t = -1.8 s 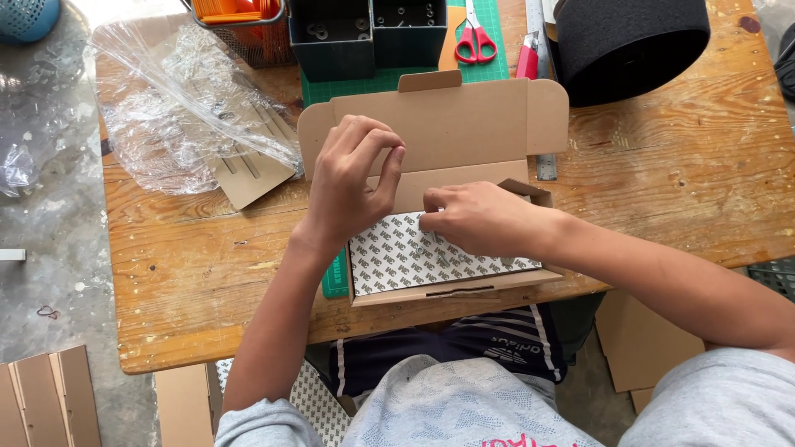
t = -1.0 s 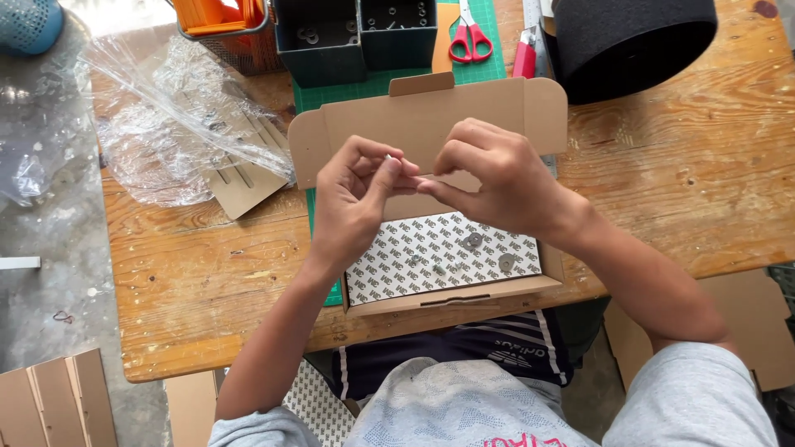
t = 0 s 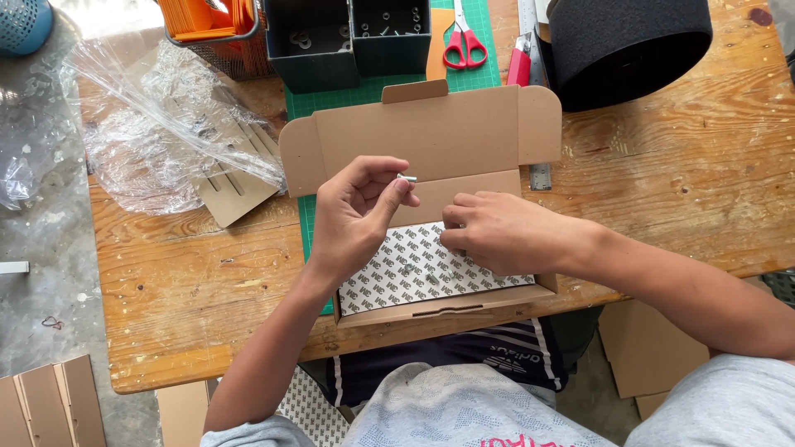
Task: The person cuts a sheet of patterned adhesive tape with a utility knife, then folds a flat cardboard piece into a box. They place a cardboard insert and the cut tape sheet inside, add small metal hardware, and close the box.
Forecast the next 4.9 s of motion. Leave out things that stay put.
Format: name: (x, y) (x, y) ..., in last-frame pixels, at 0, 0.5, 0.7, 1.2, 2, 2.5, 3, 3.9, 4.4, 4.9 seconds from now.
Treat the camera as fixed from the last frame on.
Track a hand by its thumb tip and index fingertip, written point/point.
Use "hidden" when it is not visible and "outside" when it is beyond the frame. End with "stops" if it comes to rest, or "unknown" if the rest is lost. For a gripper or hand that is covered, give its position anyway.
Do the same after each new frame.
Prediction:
small metal bolt: (406, 178) (415, 189) (415, 190) (405, 180) (398, 179) (418, 192) stops
metal washer: (436, 212) (420, 190) (418, 190) (403, 178) (391, 173) (410, 186) stops
small metal nut: (407, 268) (407, 268) (407, 268) (407, 268) (416, 229) (423, 196) stops
left hand: (404, 183)/(409, 164) (412, 189)/(418, 173) (413, 190)/(420, 174) (405, 188)/(412, 168) (392, 181)/(388, 175) (404, 196)/(401, 193) (408, 197)/(406, 190) stops
right hand: (468, 245)/(459, 247) (419, 195)/(416, 193) (420, 195)/(415, 189) (414, 186)/(410, 189) (413, 267)/(404, 265) (421, 195)/(420, 193) (425, 196)/(421, 194) (436, 238)/(426, 190) (438, 213)/(438, 176) (429, 194)/(420, 197)

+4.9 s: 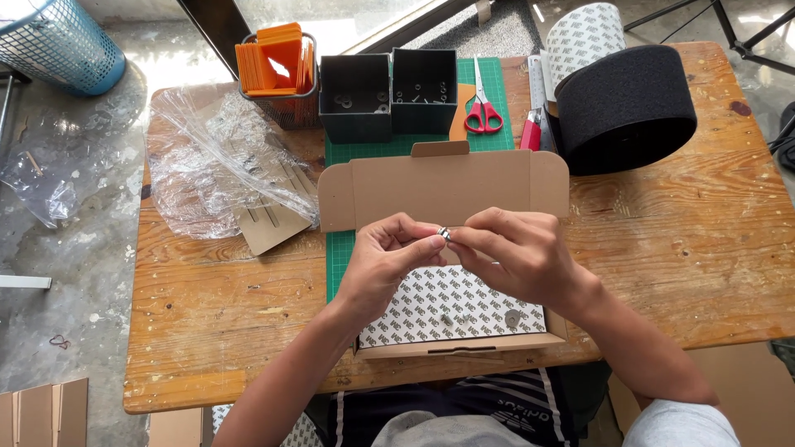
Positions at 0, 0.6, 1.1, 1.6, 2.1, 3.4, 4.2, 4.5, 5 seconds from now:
small metal bolt: (445, 233) (422, 318) stops
small metal bolt: (445, 319) hidden hidden (457, 263) (455, 257) (437, 231) (441, 233) (432, 224) (445, 235)
metal washer: (442, 231) (422, 318) stops
metal washer: (512, 319) hidden hidden hidden hidden (443, 232) (439, 230) (427, 219) (441, 231)
small metal nut: (465, 319) (465, 319) (465, 319) (465, 319) (465, 319) (465, 319) (465, 319) (463, 300) (461, 269)
left hand: (439, 242)/(436, 237) (388, 199)/(399, 196) (426, 228)/(432, 221) (456, 272)/(459, 260) (451, 256)/(453, 249) (429, 231)/(428, 232) (435, 237)/(432, 232) (425, 229)/(422, 227) (444, 241)/(438, 238)
right hand: (458, 235)/(451, 237) (452, 306)/(453, 298) (449, 315)/(443, 309) (459, 266)/(456, 253) (511, 322)/(511, 303) (437, 241)/(441, 231) (438, 235)/(432, 226) (472, 302)/(465, 292) (459, 275)/(459, 268)

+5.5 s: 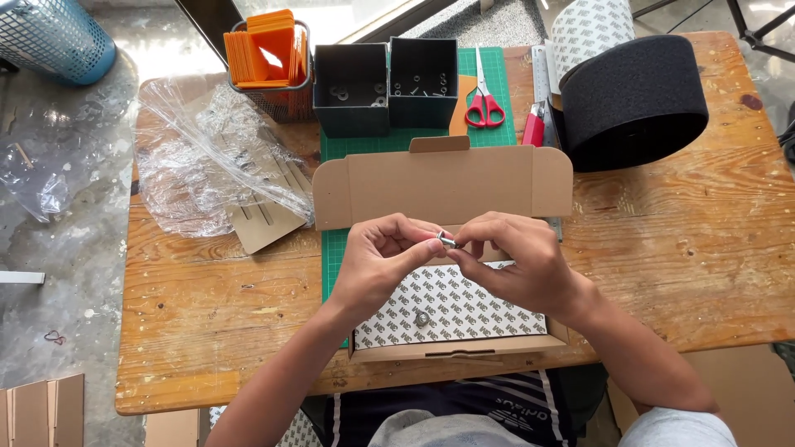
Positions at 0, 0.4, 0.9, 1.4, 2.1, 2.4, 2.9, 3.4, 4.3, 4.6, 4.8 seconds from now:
orange plastic scraper: hidden hidden hidden hidden hidden hidden hidden hidden (260, 53) (418, 148) (493, 293)
small metal bolt: (446, 241) (447, 242) (446, 241) (447, 239) (447, 241) (449, 242) (454, 250) (446, 316) stops
metal washer: (441, 236) (442, 236) (441, 236) (443, 236) (444, 237) (445, 238) (453, 250) (446, 316) stops
left hand: (442, 244)/(440, 240) (439, 245)/(439, 242) (434, 244)/(434, 242) (437, 245)/(437, 242) (439, 246)/(439, 243) (438, 246)/(438, 243) (439, 247)/(444, 225) (301, 172)/(336, 172) (320, 173)/(325, 200) (337, 170)/(331, 192) (340, 173)/(339, 165)
right hand: (456, 244)/(455, 244) (449, 245)/(454, 245) (466, 282)/(447, 239) (486, 270)/(473, 236) (475, 273)/(469, 235) (470, 271)/(465, 233) (462, 254)/(462, 257) (418, 237)/(424, 224) (247, 67)/(251, 59) (375, 117)/(350, 120) (450, 278)/(447, 279)

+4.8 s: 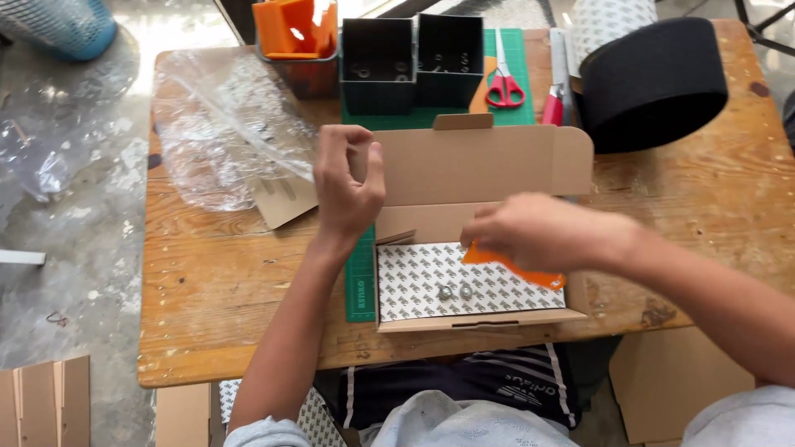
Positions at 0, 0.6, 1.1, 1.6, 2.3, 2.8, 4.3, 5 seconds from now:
brown cardboard box: (470, 226) (466, 226) (471, 266) (479, 272) (478, 275) (487, 285) stops
orange plastic scraper: (515, 267) (500, 277) (500, 277) (500, 277) (500, 277) hidden hidden hidden
left hand: (372, 144)/(371, 136) (365, 160)/(352, 104) (389, 222)/(406, 210) (405, 257)/(407, 251) (405, 255)/(399, 229) (410, 296)/(415, 294) (473, 329)/(470, 300) (454, 318)/(465, 312)
right hand: (479, 250)/(475, 250) (554, 274)/(556, 253) (572, 267)/(583, 250) (543, 273)/(682, 225) (567, 266)/(647, 238) (575, 262)/(650, 269) (516, 321)/(529, 265) (514, 332)/(531, 265)

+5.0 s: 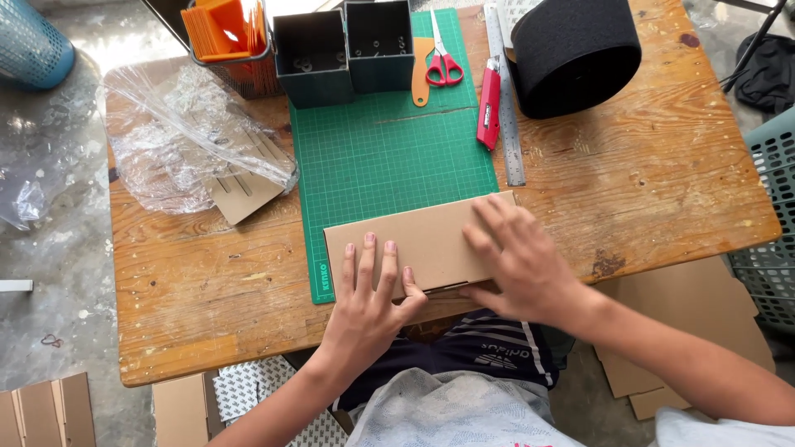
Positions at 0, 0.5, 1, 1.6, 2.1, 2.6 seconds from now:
brown cardboard box: (425, 246) (413, 258) (90, 446) outside outside outside
left hand: (400, 283)/(409, 276) (406, 303)/(362, 216) (215, 424)/(63, 426) outside outside outside
right hand: (463, 292)/(466, 226) (471, 288)/(471, 193) (298, 328)/(293, 222) (143, 442)/(116, 409) (163, 416)/(134, 386) (345, 397)/(344, 394)

